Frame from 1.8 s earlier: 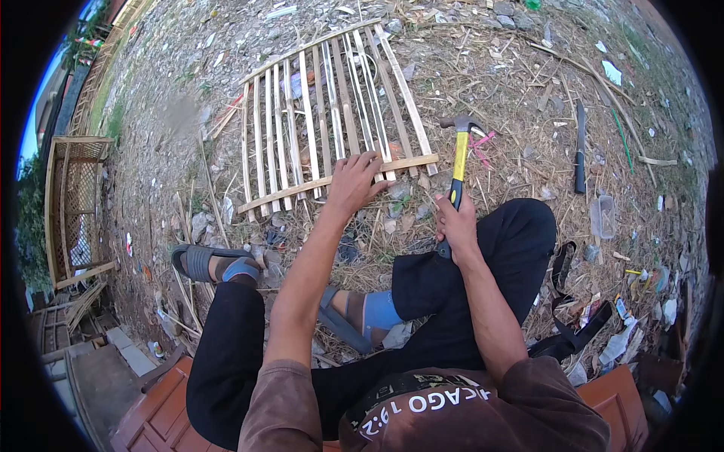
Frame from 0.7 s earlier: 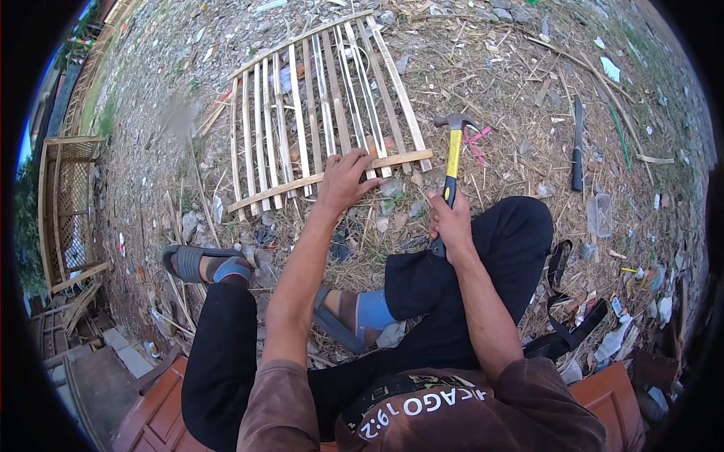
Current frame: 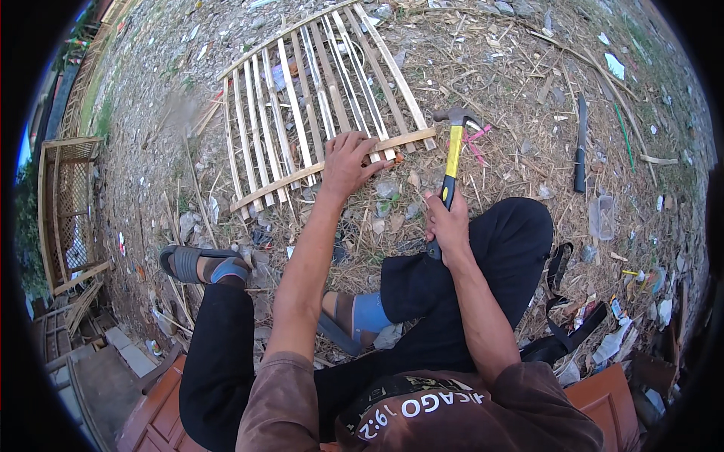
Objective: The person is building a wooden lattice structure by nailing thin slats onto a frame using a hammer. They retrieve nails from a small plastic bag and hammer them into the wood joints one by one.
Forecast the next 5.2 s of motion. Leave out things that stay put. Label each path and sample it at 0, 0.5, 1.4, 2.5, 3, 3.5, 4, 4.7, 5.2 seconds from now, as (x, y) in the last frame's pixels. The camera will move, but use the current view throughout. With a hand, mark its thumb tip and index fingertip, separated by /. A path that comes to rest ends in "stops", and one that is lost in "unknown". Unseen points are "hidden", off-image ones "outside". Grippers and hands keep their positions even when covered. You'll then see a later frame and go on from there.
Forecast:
yellow and black claw hammer: (450, 176) (448, 177) (482, 147) (486, 142) stops
left hand: (386, 163)/(374, 138) (386, 160)/(382, 137) (246, 122)/(244, 103) (197, 299)/(200, 289) (189, 298)/(194, 289) (191, 307)/(192, 298) (193, 306)/(194, 297) (192, 308)/(193, 298) (192, 313)/(192, 303)
right hand: (426, 192)/(437, 197) (424, 194)/(434, 199) (465, 161)/(469, 158) (594, 211)/(595, 208) (596, 210)/(596, 206) (591, 209)/(592, 205) (589, 212)/(592, 206) (594, 212)/(595, 204) (594, 214)/(598, 196)

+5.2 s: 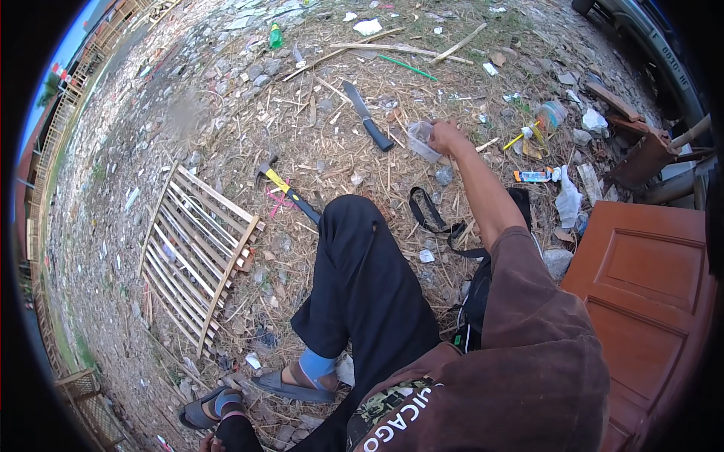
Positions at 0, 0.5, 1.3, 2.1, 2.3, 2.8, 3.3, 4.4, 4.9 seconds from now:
yellow and black claw hammer: (290, 192) (290, 192) (290, 192) (290, 192) (290, 192) (290, 192) (290, 192) (266, 200) (261, 238)
small metal nail: hidden hidden hidden (368, 131) (324, 209) (278, 272) (245, 261) (239, 254) (239, 254)
left hand: (223, 445)/(222, 439) (223, 445)/(221, 439) (222, 445)/(219, 438) (197, 372)/(189, 357) (266, 268)/(261, 247) (275, 276)/(276, 262) (247, 264)/(249, 263) (238, 255)/(237, 255) (238, 257)/(237, 256)
right hand: (435, 144)/(428, 129) (435, 147)/(427, 133) (431, 152)/(427, 140) (376, 129)/(366, 127) (331, 203)/(319, 204) (283, 269)/(280, 273) (300, 207)/(311, 195) (276, 214)/(285, 204) (275, 251)/(283, 245)

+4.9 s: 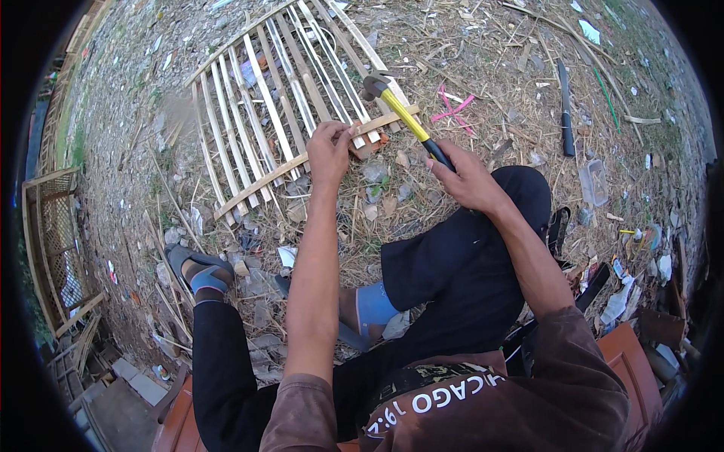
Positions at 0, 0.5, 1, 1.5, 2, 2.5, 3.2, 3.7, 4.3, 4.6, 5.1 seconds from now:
yellow and black claw hammer: (425, 140) (410, 162) (413, 156) (424, 141) (433, 131) (424, 155) (426, 156) (424, 159) (425, 153) stops
small metal nail: (353, 128) (355, 129) (358, 130) (359, 127) (371, 125) (372, 124) (373, 125) (372, 124) (373, 124) hidden hidden
left hand: (350, 130)/(347, 127) (354, 131)/(350, 130) (354, 131)/(349, 128) (355, 128)/(351, 128) (372, 126)/(368, 126) (373, 126)/(367, 125) (373, 126)/(368, 126) (375, 125)/(368, 125) (375, 129)/(367, 126) (379, 138)/(365, 119) (381, 136)/(363, 115)
right hand: (426, 163)/(434, 162) (412, 180)/(422, 180) (413, 174)/(423, 176) (420, 159)/(429, 162) (429, 150)/(437, 157) (426, 174)/(434, 171) (422, 176)/(435, 178) (425, 176)/(435, 176) (425, 173)/(434, 172) stops

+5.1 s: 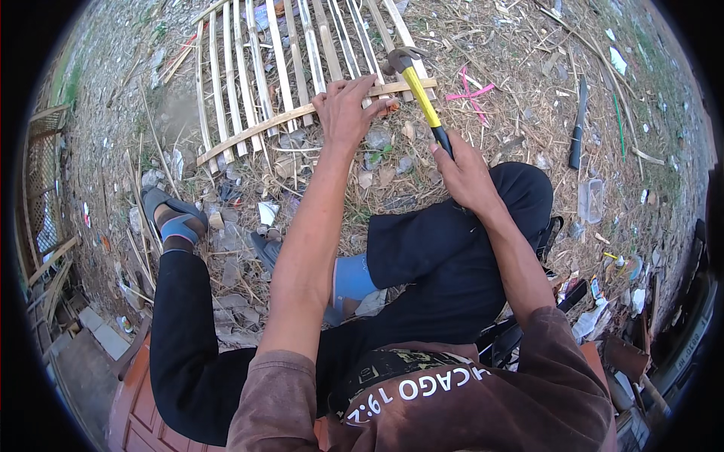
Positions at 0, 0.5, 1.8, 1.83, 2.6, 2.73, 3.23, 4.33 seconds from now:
yellow and black claw hammer: (436, 127) (432, 128) (431, 102) (434, 98) (465, 103) stops
left hand: (389, 104)/(374, 79) (395, 111)/(369, 74) (392, 111)/(366, 82) (386, 114)/(363, 84) (104, 196)/(101, 191) (109, 195)/(107, 190) (119, 186)/(117, 179) (367, 162)/(365, 151)
right hand: (433, 146)/(441, 149) (430, 148)/(439, 150) (430, 123)/(435, 126) (430, 119)/(437, 119) (591, 193)/(591, 187) (580, 204)/(579, 198) (576, 202)/(576, 198) (382, 83)/(382, 74)

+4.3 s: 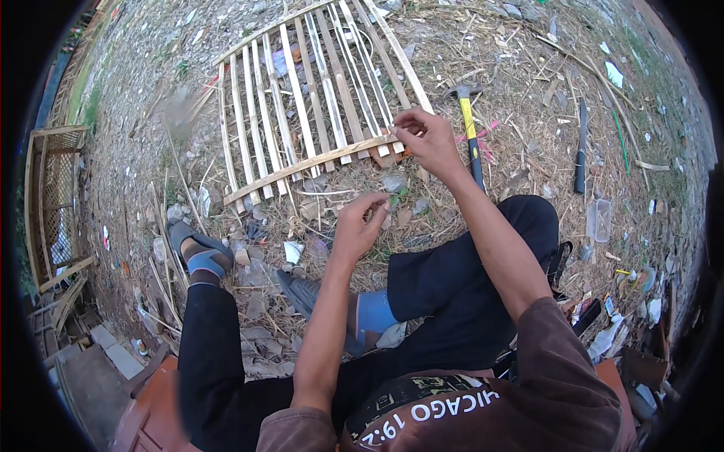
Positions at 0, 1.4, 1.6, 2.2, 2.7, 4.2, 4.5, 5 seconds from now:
yellow and black claw hammer: (472, 141) (472, 141) (472, 141) (474, 142) (439, 167) (438, 156) (433, 174) (432, 157)
left hand: (385, 205)/(383, 194) (382, 147)/(362, 122) (380, 144)/(361, 122) (384, 141)/(375, 137) stops
right hand: (395, 131)/(395, 122) (387, 142)/(386, 136) (383, 143)/(386, 136) (469, 161)/(486, 149) (436, 182)/(442, 180) (434, 171)/(441, 162) (431, 186)/(438, 180) (431, 175)/(440, 167)

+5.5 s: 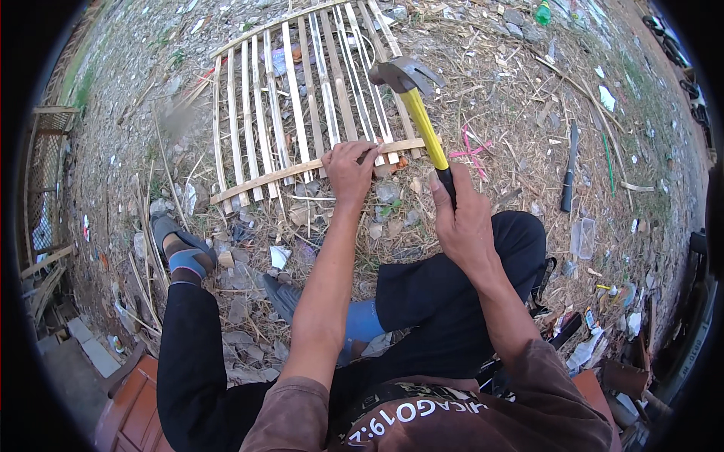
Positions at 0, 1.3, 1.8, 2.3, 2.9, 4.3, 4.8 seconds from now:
yellow and black claw hammer: (442, 168) (445, 167) (445, 171) (464, 153) (446, 187) (487, 210) (480, 213)
left hand: (382, 148)/(374, 147) (386, 149)/(377, 148) (386, 153)/(374, 145) (355, 166)/(350, 148) (366, 167)/(358, 143) (355, 159)/(357, 132) (356, 177)/(357, 155)
right hand: (434, 185)/(444, 181) (438, 185)/(446, 179) (437, 187)/(445, 181) (451, 170)/(460, 165) (444, 186)/(453, 183) (473, 213)/(475, 221) (465, 219)/(467, 225)

